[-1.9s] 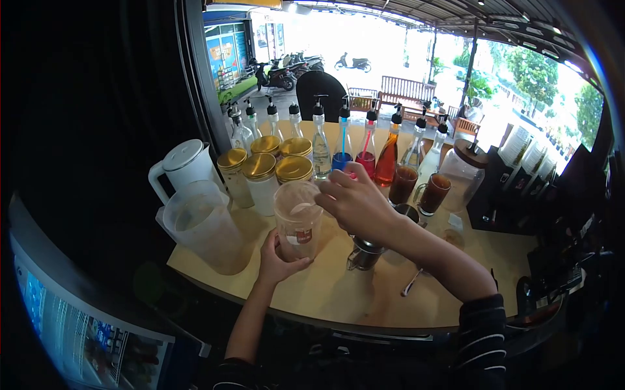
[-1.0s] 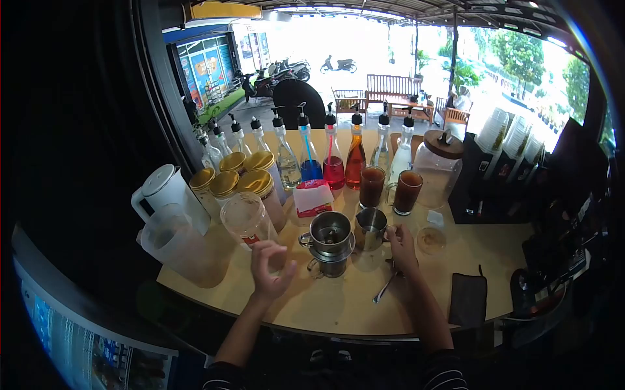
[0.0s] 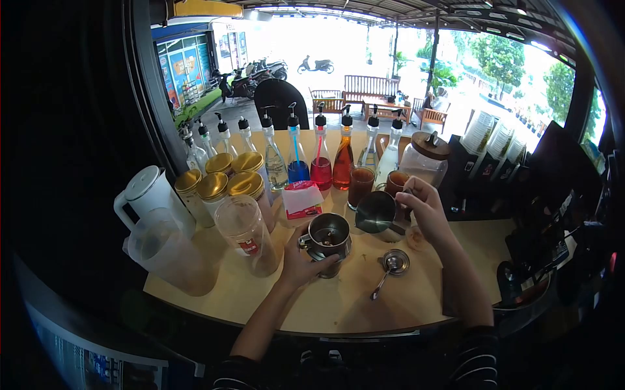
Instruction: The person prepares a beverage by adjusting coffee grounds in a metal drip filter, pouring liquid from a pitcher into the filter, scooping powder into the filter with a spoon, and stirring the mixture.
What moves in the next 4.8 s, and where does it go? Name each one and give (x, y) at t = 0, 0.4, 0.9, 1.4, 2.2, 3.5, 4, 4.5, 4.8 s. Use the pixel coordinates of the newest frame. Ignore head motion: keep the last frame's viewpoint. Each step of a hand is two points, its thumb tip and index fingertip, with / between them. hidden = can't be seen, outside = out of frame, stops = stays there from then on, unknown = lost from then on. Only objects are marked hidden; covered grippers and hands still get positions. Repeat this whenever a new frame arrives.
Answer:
steel pitcher: (382, 215) (366, 208) (364, 207) (364, 206) (368, 205) (375, 221) (364, 225) stops
metal spoon: (383, 279) (383, 279) (383, 279) (383, 279) (383, 279) (383, 279) (383, 279) (385, 283) (411, 241)
right hand: (398, 193)/(405, 196) (373, 188)/(383, 187) (364, 189)/(369, 186) (360, 186)/(372, 186) (367, 186)/(381, 187) (390, 203)/(396, 212) (382, 217)/(381, 220) (386, 290)/(384, 288) (417, 242)/(415, 239)

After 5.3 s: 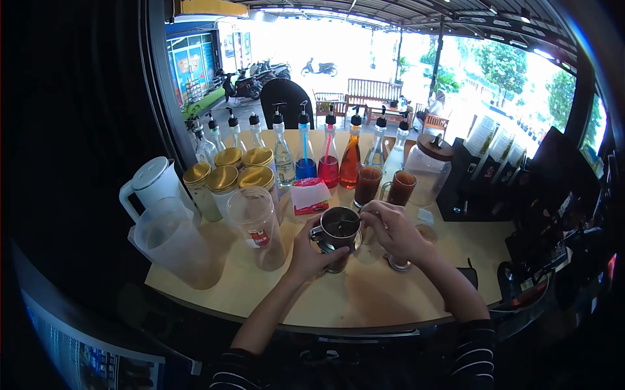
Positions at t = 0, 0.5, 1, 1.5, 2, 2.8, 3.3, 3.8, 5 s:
metal drip filter: (340, 228) (339, 228) (338, 229) (337, 230) (338, 230) (340, 229) (340, 228) (345, 220) (349, 212)
metal spoon: (353, 221) (352, 210) (351, 211) hidden hidden hidden hidden (373, 215) (380, 224)
right hand: (363, 216)/(361, 215) (360, 222)/(359, 216) (354, 226)/(354, 219) (360, 229)/(352, 214) (358, 220)/(352, 211) (361, 222)/(354, 211) (358, 228)/(351, 218) (370, 224)/(368, 213) (385, 227)/(378, 222)

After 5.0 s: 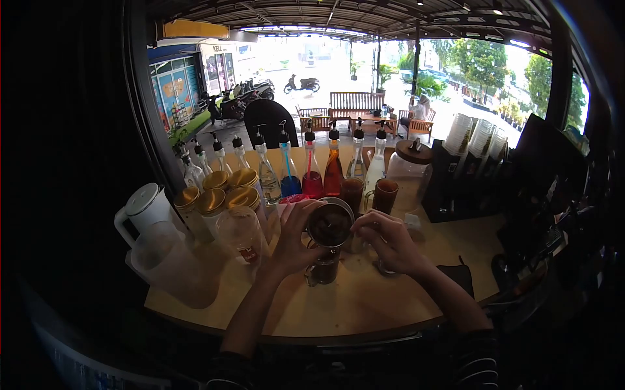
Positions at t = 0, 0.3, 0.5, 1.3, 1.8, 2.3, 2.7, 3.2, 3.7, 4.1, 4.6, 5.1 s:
metal spoon: (346, 229) (345, 232) (344, 229) hidden hidden hidden (338, 217) (338, 231) (342, 224) (340, 222) stops
left hand: (331, 247)/(324, 203) (333, 250)/(323, 206) (332, 250)/(320, 208) (327, 249)/(321, 208) (326, 247)/(319, 208) (322, 241)/(318, 201) (319, 240)/(315, 199) (325, 242)/(313, 201) (326, 243)/(315, 201) (320, 242)/(306, 200) (322, 241)/(310, 200) (317, 243)/(314, 200)
right hand: (362, 233)/(356, 230) (360, 229)/(353, 228) (357, 226)/(350, 225) (357, 224)/(350, 223) (356, 224)/(352, 222) (357, 216)/(350, 219) (351, 212)/(346, 213) (353, 224)/(347, 224) (351, 224)/(346, 221) (351, 222)/(346, 220) (350, 222)/(346, 219) (350, 216)/(344, 216)

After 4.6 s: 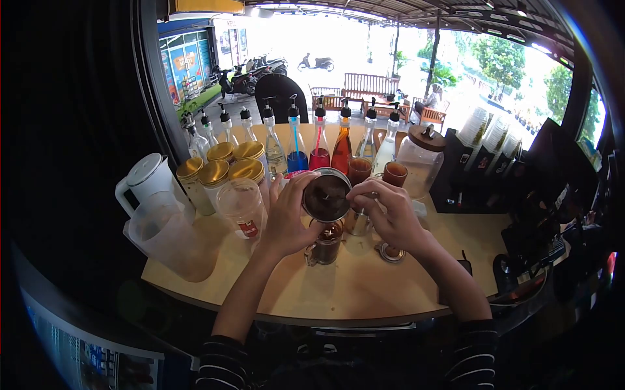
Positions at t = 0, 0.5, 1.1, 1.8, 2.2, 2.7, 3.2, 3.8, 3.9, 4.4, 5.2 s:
metal drip filter: (326, 196) (327, 199) (327, 198) (329, 199) (327, 202) (328, 202) (326, 200) (329, 213) (329, 214) stops
metal spoon: (347, 198) (344, 200) (345, 197) (344, 195) (342, 198) (342, 196) (337, 197) (353, 199) (354, 200) (345, 201) (322, 198)
left hand: (325, 220)/(316, 175) (320, 221)/(320, 176) (322, 220)/(322, 177) (329, 224)/(316, 179) (327, 227)/(315, 181) (325, 226)/(318, 181) (323, 223)/(314, 179) (331, 234)/(319, 189) (333, 235)/(318, 190) (331, 239)/(316, 192) (328, 204)/(325, 200)
right hand: (357, 202)/(353, 198) (357, 195)/(350, 195) (351, 195)/(347, 192) (357, 194)/(353, 193) (348, 197)/(346, 195) (349, 189)/(346, 187) (348, 193)/(343, 189) (363, 183)/(358, 188) (365, 183)/(360, 188) (355, 190)/(353, 194) (375, 200)/(374, 191)

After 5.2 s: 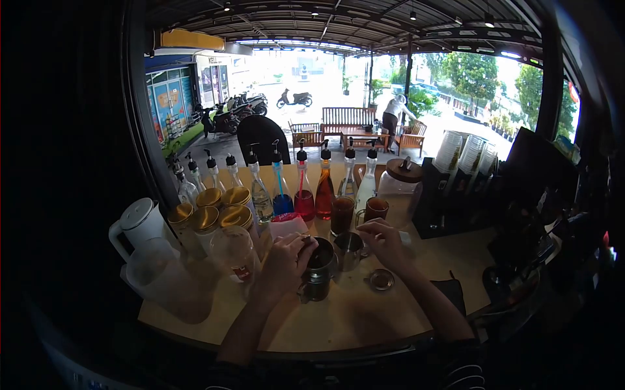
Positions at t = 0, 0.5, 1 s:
steel pitcher: (348, 251) (347, 251) (355, 232)
metal spoon: (310, 241) (297, 244) (291, 242)
left hand: (315, 246)/(312, 243) (295, 242)/(294, 239) (288, 240)/(286, 237)
right hand: (359, 237)/(357, 229) (365, 248)/(364, 251) (374, 218)/(380, 222)

